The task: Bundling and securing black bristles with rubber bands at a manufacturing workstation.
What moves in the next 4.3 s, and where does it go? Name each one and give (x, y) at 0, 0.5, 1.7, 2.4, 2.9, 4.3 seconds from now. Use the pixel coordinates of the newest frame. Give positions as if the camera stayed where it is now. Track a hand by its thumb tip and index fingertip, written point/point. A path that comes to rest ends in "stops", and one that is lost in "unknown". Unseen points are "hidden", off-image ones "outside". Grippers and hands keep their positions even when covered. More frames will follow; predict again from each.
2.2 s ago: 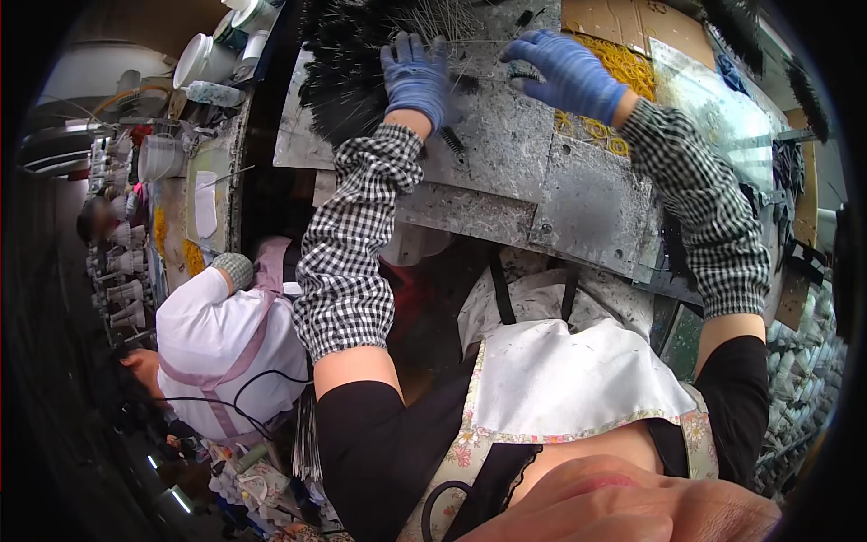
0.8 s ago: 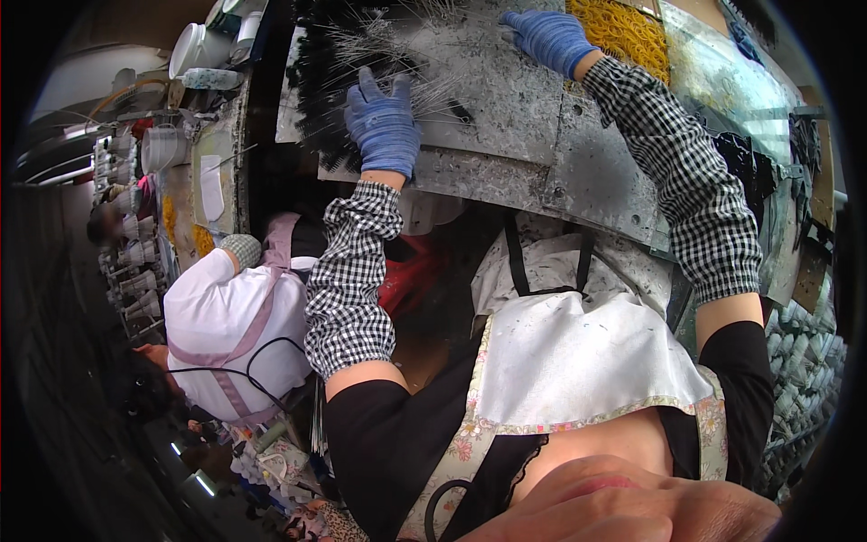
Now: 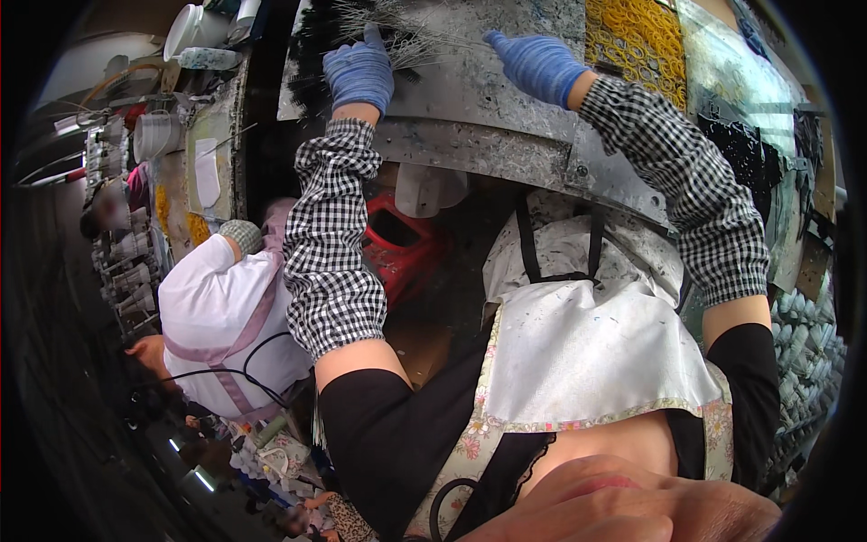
bundle of black wire-handled brushes: (379, 43) (387, 42) (482, 42) (630, 102) hidden (630, 149)
left hand: (379, 66)/(368, 33) (382, 66)/(364, 52) (496, 53)/(474, 9) (662, 118)/(652, 96) (653, 159)/(664, 115) (657, 103)/(667, 95)
right hand: (516, 62)/(509, 49) (511, 123)/(504, 109) (494, 65)/(500, 73) (647, 146)/(651, 105) (639, 141)/(658, 82) (601, 123)/(614, 114)

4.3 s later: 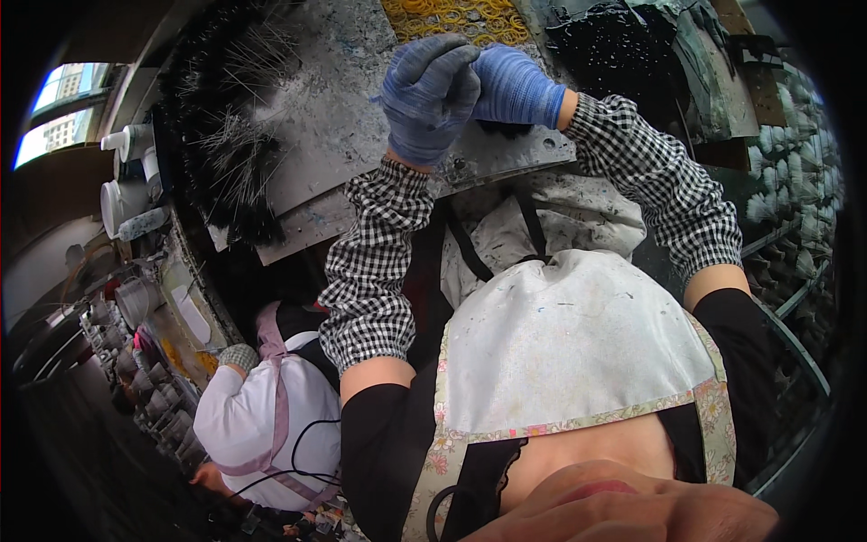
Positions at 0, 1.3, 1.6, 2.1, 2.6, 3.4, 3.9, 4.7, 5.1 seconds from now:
bundle of black wire-handled brushes: (490, 115) hidden (507, 121) hidden hidden hidden hidden (605, 84) (613, 84)
left hand: (476, 60)/(474, 47) (512, 89)/(528, 89) (561, 55)/(570, 45) (529, 80)/(541, 74) (538, 106)/(551, 95) (679, 43)/(686, 38) (669, 51)/(684, 48) (665, 47)/(685, 46) (682, 60)/(701, 39)
right hand: (460, 106)/(469, 89) (472, 103)/(471, 88) (484, 93)/(482, 69) (477, 127)/(477, 96) (479, 142)/(481, 116) (594, 40)/(609, 8) (603, 36)/(608, 16) (598, 36)/(604, 16) (606, 56)/(601, 39)

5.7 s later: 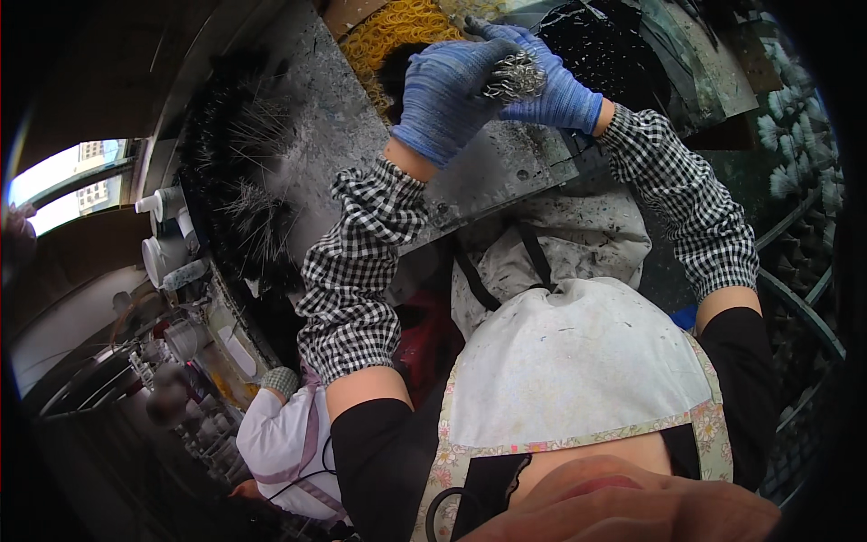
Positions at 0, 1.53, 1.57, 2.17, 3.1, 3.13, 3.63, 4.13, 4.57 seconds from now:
bundle of black wire-handled brushes: (463, 76) (401, 141) (404, 143) (413, 142) (445, 122) (438, 125) (417, 137) (391, 145) (421, 142)
yellow rubber band: hidden (408, 64) (409, 67) (420, 81) hidden hidden hidden (402, 111) (444, 101)
left hand: (511, 86)/(513, 46) (410, 93)/(409, 86) (423, 97)/(419, 90) (436, 101)/(433, 96) (478, 81)/(451, 82) (467, 82)/(442, 83) (448, 97)/(433, 90) (402, 115)/(403, 96) (479, 137)/(469, 103)
right hand: (483, 104)/(470, 42) (423, 64)/(424, 49) (424, 65)/(422, 51) (433, 78)/(434, 64) (518, 54)/(479, 52) (511, 55)/(474, 50) (460, 58)/(436, 51) (460, 120)/(419, 112) (426, 107)/(400, 46)

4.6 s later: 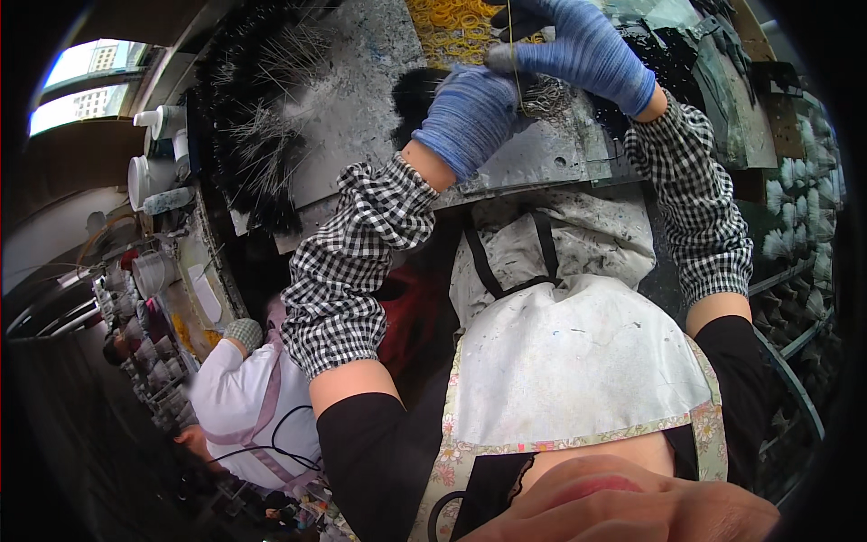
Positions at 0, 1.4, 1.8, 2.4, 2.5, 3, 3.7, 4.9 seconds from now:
bundle of black wire-handled brushes: (474, 102) (453, 118) (477, 120) (463, 129) (461, 133) (487, 131) (445, 117) (553, 25)
left hand: (534, 113)/(532, 79) (438, 123)/(466, 94) (442, 126)/(474, 94) (448, 134)/(466, 97) (432, 134)/(457, 94) (422, 131)/(465, 89) (420, 128)/(442, 94) outside

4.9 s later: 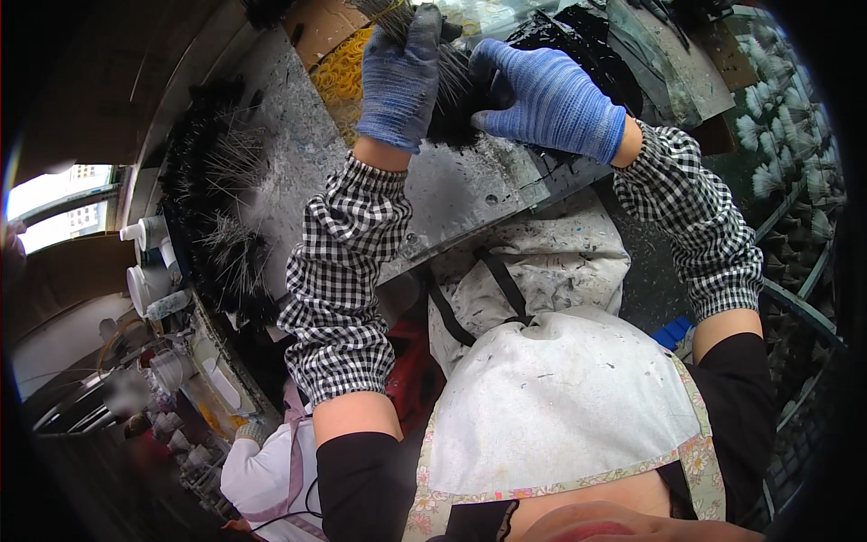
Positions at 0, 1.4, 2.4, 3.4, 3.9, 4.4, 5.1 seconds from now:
bundle of black wire-handled brushes: (436, 68) (545, 57) (570, 64) (526, 57) (419, 154) (419, 175) (421, 169)
yellow rubber band: hidden (559, 51) (605, 62) (571, 67) hidden hidden (344, 141)
left hand: (434, 20)/(441, 23) (543, 52)/(562, 34) (589, 58)/(602, 48) (559, 48)/(562, 34) (395, 156)/(422, 123) (411, 189)/(429, 163) (379, 141)/(402, 123)
right hand: (482, 114)/(487, 77) (527, 75)/(522, 53) (559, 90)/(549, 69) (542, 89)/(528, 69) (616, 129)/(612, 111) (579, 153)/(573, 139) (564, 143)/(557, 124)

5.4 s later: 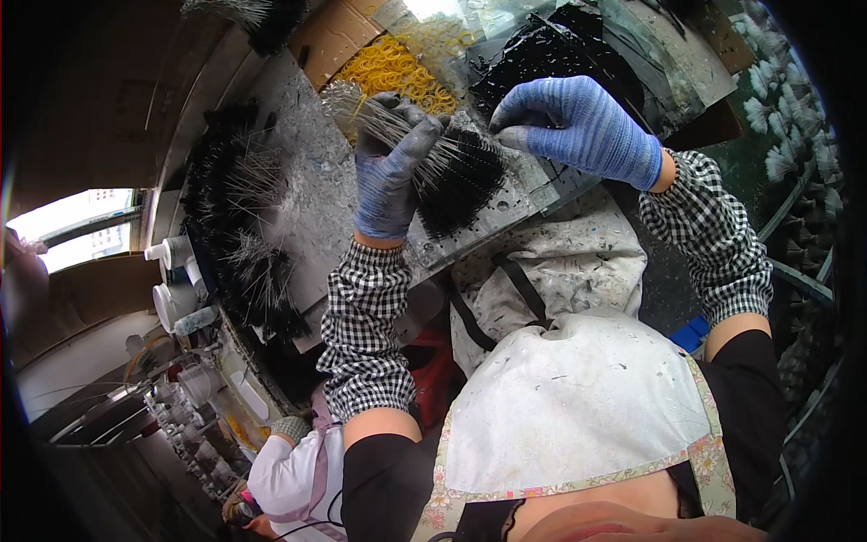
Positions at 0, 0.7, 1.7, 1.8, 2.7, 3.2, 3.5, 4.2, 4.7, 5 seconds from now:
bundle of black wire-handled brushes: (427, 156) (459, 94) (533, 60) (537, 61) (458, 55) (470, 53) (485, 57) (496, 60) (526, 59) (534, 59)
yellow rubber band: (359, 108) (422, 31) (569, 53) (574, 55) hidden hidden hidden hidden hidden hidden
left hand: (425, 129)/(395, 99) (477, 79)/(461, 38) (550, 63)/(570, 40) (553, 64)/(573, 41) (453, 5)/outside outside (498, 1)/outside (511, 17)/outside (526, 56)/(541, 34) (533, 54)/(543, 32)
right hand: (509, 139)/(497, 124) (508, 113)/(493, 87) (533, 80)/(523, 65) (540, 84)/(531, 68) (503, 68)/(504, 47) (498, 62)/(504, 41) (507, 61)/(503, 43) (504, 66)/(494, 48) (519, 78)/(514, 63) (524, 79)/(519, 63)

